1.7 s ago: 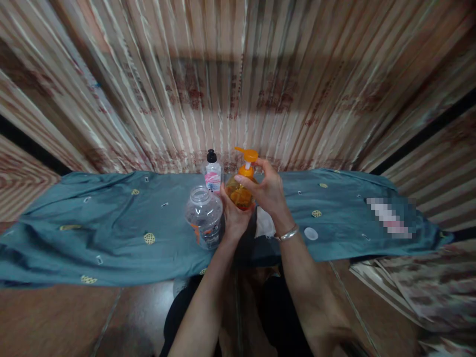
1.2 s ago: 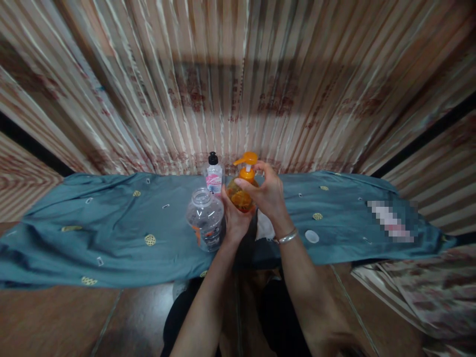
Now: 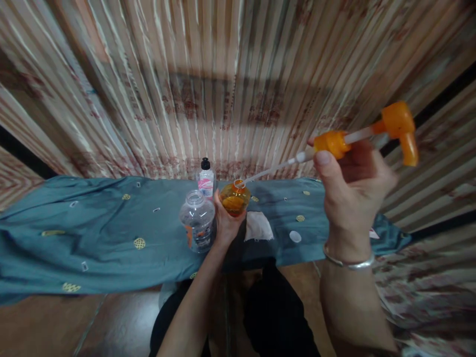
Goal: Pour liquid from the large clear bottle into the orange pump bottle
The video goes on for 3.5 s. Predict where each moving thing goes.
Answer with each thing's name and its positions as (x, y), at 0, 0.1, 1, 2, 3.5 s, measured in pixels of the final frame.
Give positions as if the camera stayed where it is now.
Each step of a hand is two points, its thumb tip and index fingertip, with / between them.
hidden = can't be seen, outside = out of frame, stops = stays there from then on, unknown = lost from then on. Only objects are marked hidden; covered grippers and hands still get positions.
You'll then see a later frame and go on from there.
orange translucent bottle: (234, 199) (237, 199) (238, 199) (240, 200) (248, 198)
orange pump head with tube: (331, 145) (349, 146) (373, 177) (273, 204) (272, 210)
left hand: (244, 211)/(218, 189) (245, 212)/(219, 190) (246, 212)/(222, 190) (247, 215)/(224, 191) (262, 244)/(244, 212)
right hand: (314, 156)/(328, 141) (330, 157)/(344, 140) (357, 182)/(374, 167) (275, 210)/(269, 209) (238, 214)/(242, 206)

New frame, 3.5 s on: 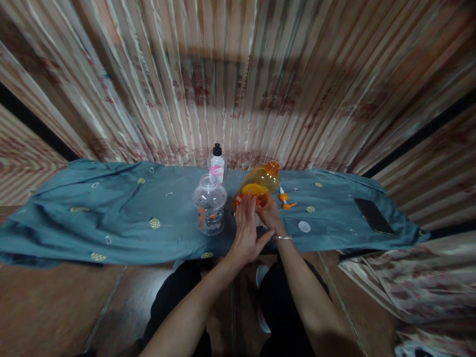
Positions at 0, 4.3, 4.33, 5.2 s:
orange translucent bottle: (259, 185) (248, 192) stops
left hand: (271, 230)/(254, 199) (214, 217)/(213, 211) (214, 217)/(213, 211) (193, 213)/(205, 211)
right hand: (248, 201)/(252, 193) (224, 232)/(229, 209) (220, 233)/(228, 206) unknown

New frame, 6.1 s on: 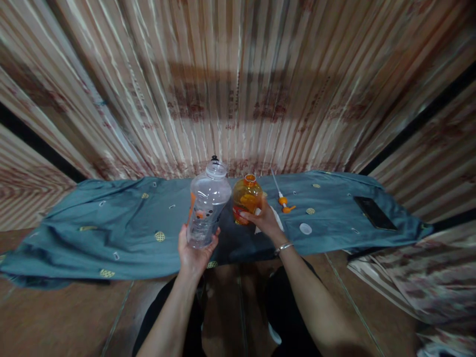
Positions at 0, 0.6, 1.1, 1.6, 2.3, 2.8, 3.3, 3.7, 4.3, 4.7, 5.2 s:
orange translucent bottle: (247, 198) (274, 199) (271, 196) (275, 198) (268, 201) (266, 199) stops
large clear bottle with orange label: (208, 206) (214, 208) (213, 208) (217, 211) (221, 209) (218, 210) (219, 211) (219, 211) (217, 211) (215, 210) (212, 210)
left hand: (188, 221)/(200, 217) (191, 221)/(202, 217) (190, 221)/(197, 216) (189, 222)/(197, 218) (193, 218)/(199, 216) (193, 219)/(196, 217) (193, 218)/(197, 217) (193, 219)/(195, 216) (191, 217)/(190, 216) (189, 216)/(189, 215) (191, 220)/(185, 215)
right hand: (240, 212)/(250, 194) (267, 209)/(280, 198) (262, 211)/(274, 197) (264, 211)/(277, 201) (262, 213)/(274, 197) stops

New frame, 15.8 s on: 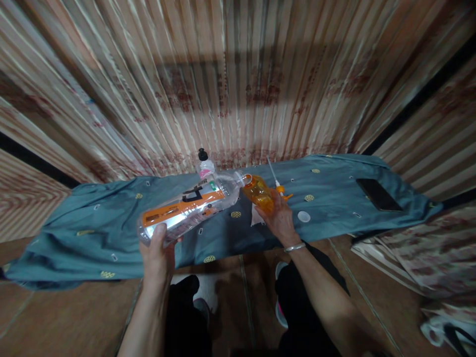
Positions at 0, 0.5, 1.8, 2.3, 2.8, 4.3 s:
large clear bottle with orange label: (190, 207) (194, 204) (210, 199) (211, 198) (202, 195) (200, 197)
left hand: (167, 222)/(160, 215) (169, 218)/(169, 212) (183, 208)/(182, 205) (186, 209)/(184, 207) (175, 201)/(175, 200) (174, 207)/(175, 205)
right hand: (256, 207)/(269, 189) (255, 203)/(269, 186) (251, 204)/(268, 187) (251, 204)/(264, 190) stops

